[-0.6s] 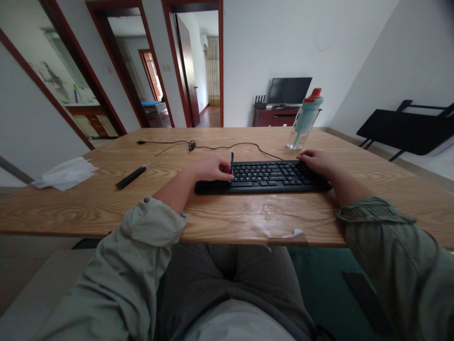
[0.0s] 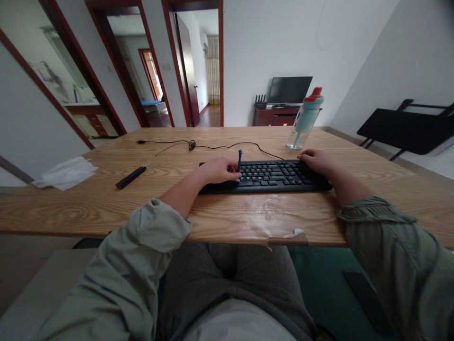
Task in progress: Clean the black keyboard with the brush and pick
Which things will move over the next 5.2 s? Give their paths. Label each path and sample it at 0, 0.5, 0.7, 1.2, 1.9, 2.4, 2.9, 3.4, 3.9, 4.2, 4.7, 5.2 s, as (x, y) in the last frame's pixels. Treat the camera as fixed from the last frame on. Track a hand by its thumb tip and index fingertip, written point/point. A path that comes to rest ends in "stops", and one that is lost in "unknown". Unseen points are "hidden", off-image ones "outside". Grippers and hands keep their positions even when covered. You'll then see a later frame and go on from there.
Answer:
small blue brush: (239, 165) (256, 170) (248, 173) (231, 162) (232, 162) (233, 164) (232, 159) (234, 158) (234, 152) (234, 151) (241, 154) (239, 157)
left hand: (241, 176)/(237, 177) (257, 183)/(256, 183) (249, 187)/(250, 187) (234, 175)/(233, 174) (234, 174)/(235, 173) (234, 173)/(237, 171) (234, 166)/(232, 167) (236, 165)/(236, 164) (237, 158)/(236, 158) (237, 156)/(236, 155) (243, 161)/(241, 161) (241, 165)/(243, 164)

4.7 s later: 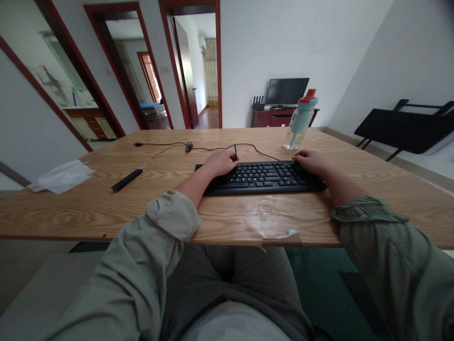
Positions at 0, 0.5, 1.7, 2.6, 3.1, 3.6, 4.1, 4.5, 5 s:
small blue brush: (236, 155) (235, 158) (240, 166) (247, 169) (247, 169) (240, 159) (190, 141) (171, 161) (171, 161)
flat black pick tool: (127, 180) (127, 180) (127, 180) (127, 180) (127, 180) (127, 180) (127, 180) (127, 180) (146, 162)
left hand: (238, 162)/(237, 162) (236, 166)/(238, 166) (241, 173)/(237, 174) (248, 180)/(248, 180) (248, 181)/(249, 180) (242, 167)/(242, 167) (195, 150)/(195, 148) (147, 162)/(137, 155) (155, 162)/(155, 163)
right hand: (293, 158)/(293, 161) (293, 158)/(293, 161) (294, 158)/(293, 161) (294, 158)/(293, 161) (294, 158)/(292, 161) (294, 158)/(292, 161) (293, 158)/(292, 161) (293, 158)/(292, 161) (296, 140)/(291, 138)

